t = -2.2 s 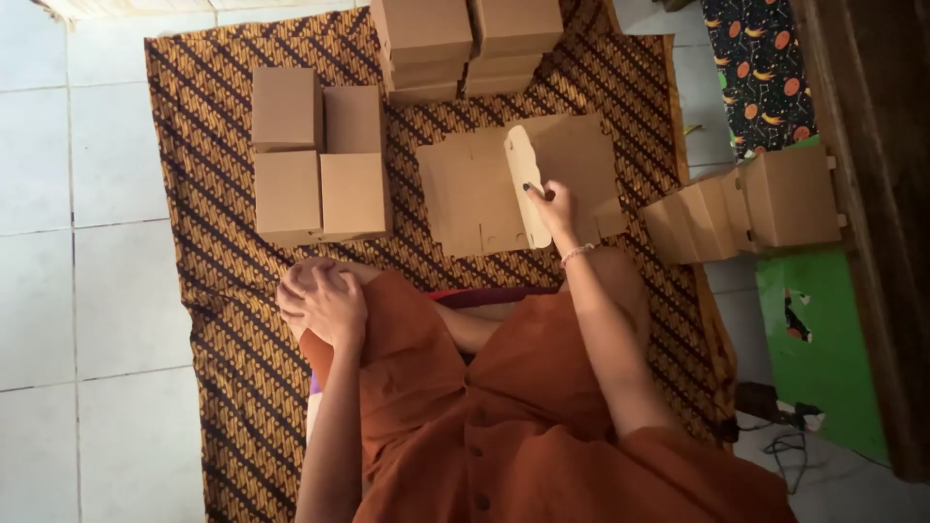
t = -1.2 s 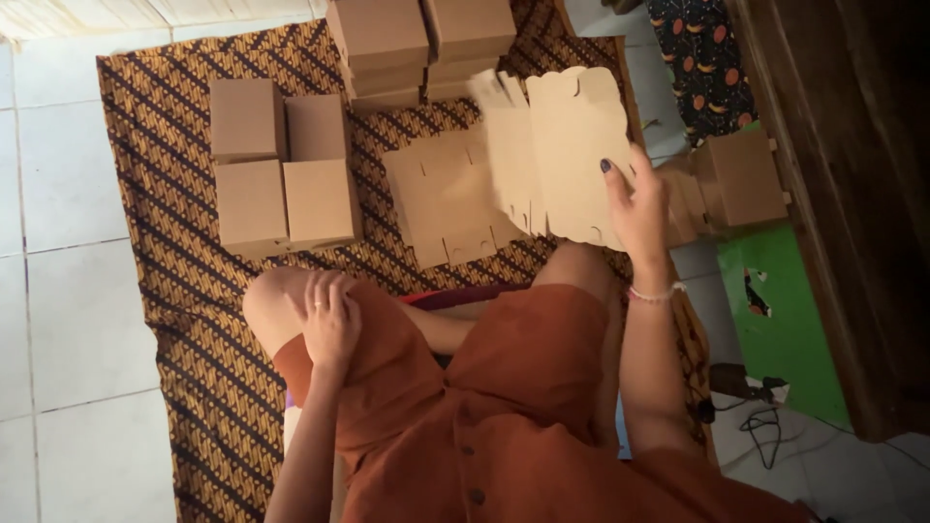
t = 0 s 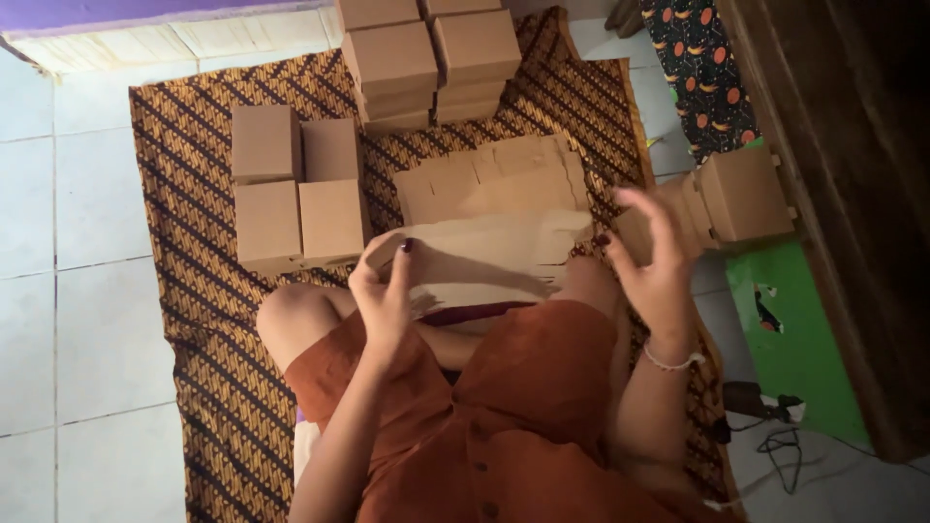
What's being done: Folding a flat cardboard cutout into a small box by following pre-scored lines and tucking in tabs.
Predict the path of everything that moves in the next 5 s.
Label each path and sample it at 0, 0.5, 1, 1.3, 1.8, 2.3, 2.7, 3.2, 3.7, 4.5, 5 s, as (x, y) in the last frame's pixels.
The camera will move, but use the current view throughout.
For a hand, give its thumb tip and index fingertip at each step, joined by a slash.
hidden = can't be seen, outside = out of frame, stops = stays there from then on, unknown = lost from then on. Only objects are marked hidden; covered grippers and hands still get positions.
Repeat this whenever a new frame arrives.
brown cardboard box cutout: (491, 259) (478, 253) (504, 248) (486, 226) (459, 277) (481, 263) (478, 264) (462, 258) stops
left hand: (403, 248)/(407, 236) (389, 244)/(400, 255) (406, 240)/(347, 221) (458, 253)/(461, 254) (456, 272)/(461, 271) (473, 275)/(474, 275) (481, 280)/(473, 278) (478, 280)/(480, 272) (480, 281)/(485, 268) stops
right hand: (607, 228)/(622, 186) (564, 226)/(572, 206) (588, 217)/(588, 224) (558, 245)/(545, 253) (521, 276)/(511, 278) (532, 257)/(524, 260) (525, 254)/(524, 256) (518, 263)/(523, 268) (511, 265)/(517, 266) stops

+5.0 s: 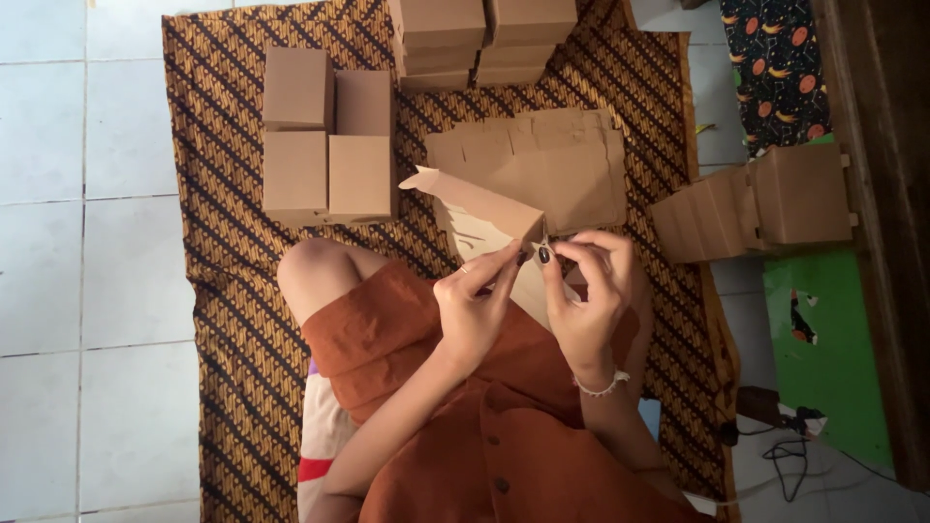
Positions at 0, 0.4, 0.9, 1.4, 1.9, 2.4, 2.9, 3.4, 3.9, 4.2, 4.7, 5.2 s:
brown cardboard box cutout: (497, 230) (494, 232) (488, 220) (482, 214) (474, 218) (472, 221) (467, 199) (500, 242) (485, 236) (479, 228) (502, 238) (505, 236)
left hand: (514, 259)/(516, 244) (517, 260)/(520, 245) (509, 254)/(507, 238) (506, 261)/(509, 240) (507, 265)/(506, 238) (504, 262)/(496, 228) (495, 246)/(492, 221) (448, 238)/(465, 227) (407, 204)/(423, 188) (487, 231)/(499, 221) (545, 258)/(553, 253) (555, 260)/(557, 251)
right hand: (547, 248)/(551, 245) (549, 247)/(553, 245) (536, 250)/(538, 242) (534, 245)/(537, 244) (523, 247)/(522, 246) (517, 262)/(497, 233) (509, 278)/(502, 234) (530, 279)/(579, 204) (545, 280)/(558, 226) (558, 267)/(554, 217) (523, 238)/(530, 223) (536, 220)/(547, 221)

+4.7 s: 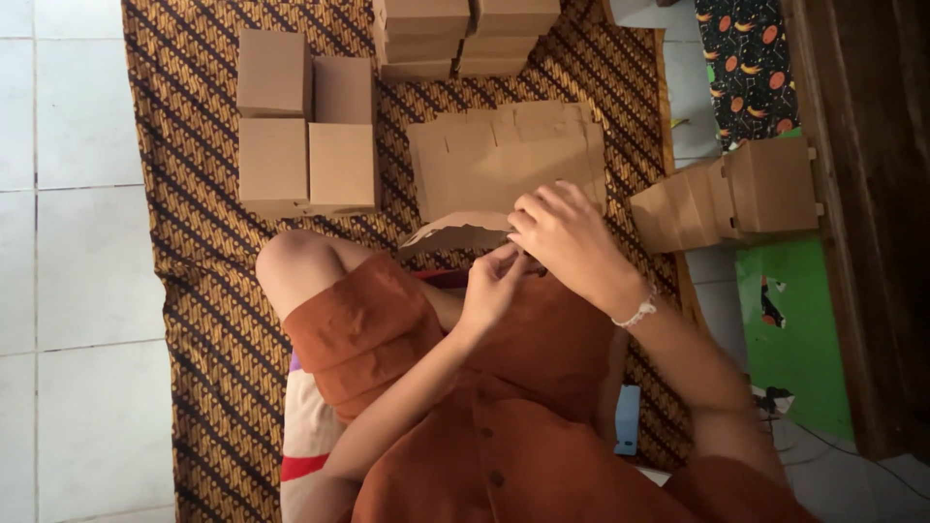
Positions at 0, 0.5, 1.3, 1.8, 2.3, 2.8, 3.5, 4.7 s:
left hand: (534, 253)/(542, 248) (544, 254)/(545, 246) (538, 260)/(546, 259) (543, 259)/(552, 254) (544, 246)/(551, 239) (537, 246)/(547, 241) (530, 242)/(537, 238) (525, 233)/(530, 230)
right hand: (512, 232)/(519, 218) (524, 215)/(535, 215) (535, 221)/(547, 223) (551, 230)/(563, 231) (541, 230)/(560, 233) (545, 231)/(554, 232) (538, 241)/(552, 232) (536, 219)/(546, 221)

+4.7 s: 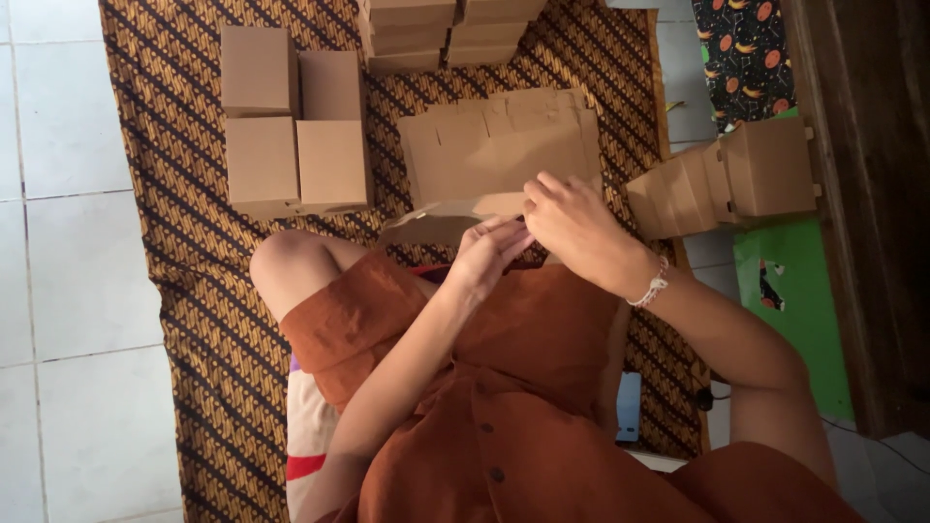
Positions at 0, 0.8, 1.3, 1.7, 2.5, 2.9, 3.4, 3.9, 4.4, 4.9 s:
brown cardboard box cutout: (485, 209) (481, 204) (484, 215) (473, 191) (478, 185) (493, 186) (473, 183) (466, 194) (471, 192) (460, 195)
left hand: (520, 226)/(525, 223) (527, 217)/(517, 238) (521, 211)/(514, 225) (475, 197)/(477, 203) (374, 180)/(383, 174) (396, 178)/(415, 176) (480, 226)/(470, 222) (488, 228)/(475, 207) (514, 225)/(494, 211) (489, 216)/(455, 194)
right hand: (531, 212)/(540, 213) (549, 227)/(543, 217) (576, 231)/(548, 218) (664, 213)/(670, 174) (547, 194)/(553, 222) (572, 197)/(589, 210) (582, 196)/(584, 206) (565, 213)/(566, 219) (580, 205)/(583, 209) (575, 205)/(570, 199)

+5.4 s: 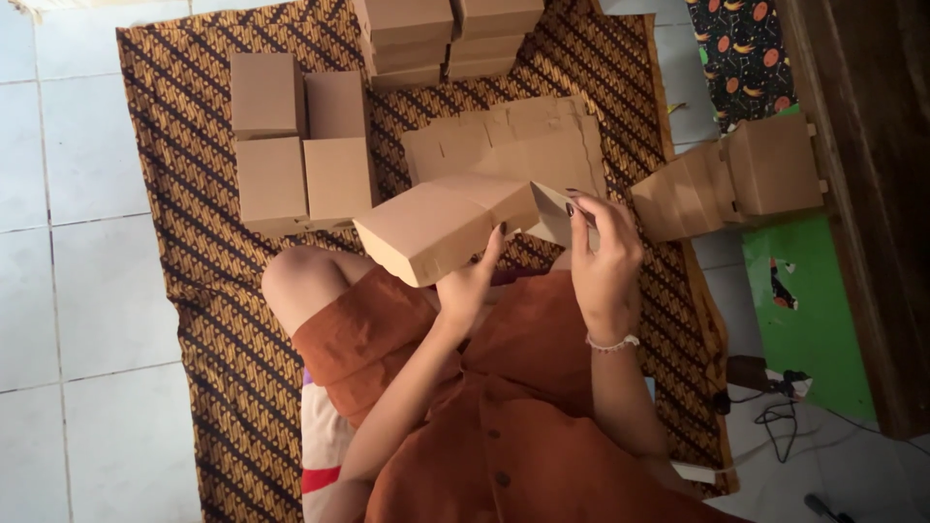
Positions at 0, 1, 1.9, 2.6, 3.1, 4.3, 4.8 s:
left hand: (510, 240)/(475, 219) (531, 248)/(511, 234) (522, 237)/(500, 232) (515, 250)/(506, 235) (517, 245)/(492, 233) (528, 269)/(527, 253) (512, 228)/(503, 229)
right hand: (573, 204)/(575, 195) (543, 226)/(547, 224) (538, 229)/(540, 226) (536, 230)/(534, 225) (532, 231)/(535, 226) (523, 230)/(526, 234) (519, 257)/(499, 233)

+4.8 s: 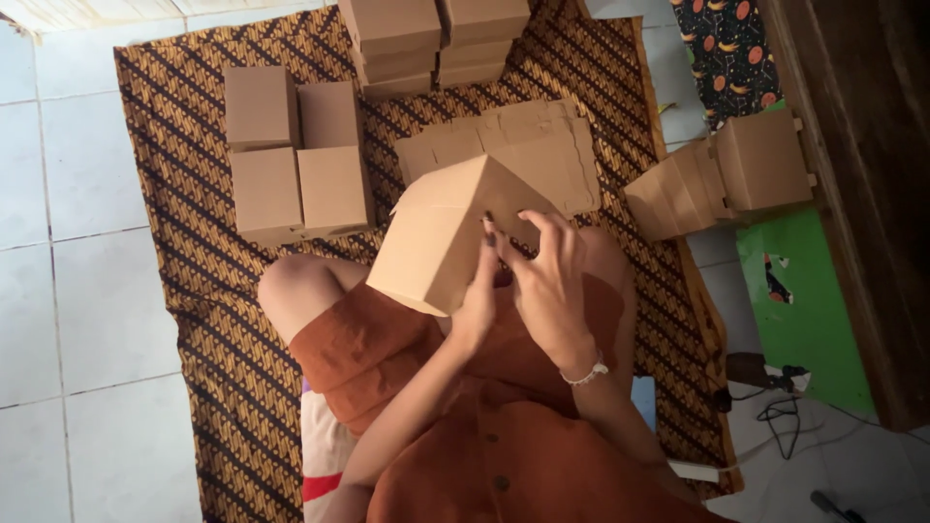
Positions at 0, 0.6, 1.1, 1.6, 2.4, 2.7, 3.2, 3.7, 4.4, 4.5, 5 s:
brown cardboard box cutout: (456, 227) (441, 208) (502, 226) (464, 250) (464, 220) (449, 227) (439, 224) (462, 249) (469, 222) (466, 216) (478, 235)
left hand: (504, 232)/(496, 234) (383, 201)/(397, 194) (384, 227)/(404, 214) (481, 267)/(476, 235) (490, 223)/(489, 226) (497, 226)/(499, 244) (509, 254)/(496, 239) (531, 278)/(498, 255) (504, 266)/(497, 244) (498, 265)/(494, 239) (501, 263)/(505, 263)
right hand: (513, 261)/(492, 238) (599, 248)/(631, 202) (570, 211)/(594, 192) (565, 231)/(567, 210) (548, 225)/(532, 209) (515, 245)/(518, 232) (521, 236)/(515, 230) (523, 231)/(517, 227) (523, 225)/(516, 223) (523, 229)/(519, 225) (521, 231)/(518, 233)

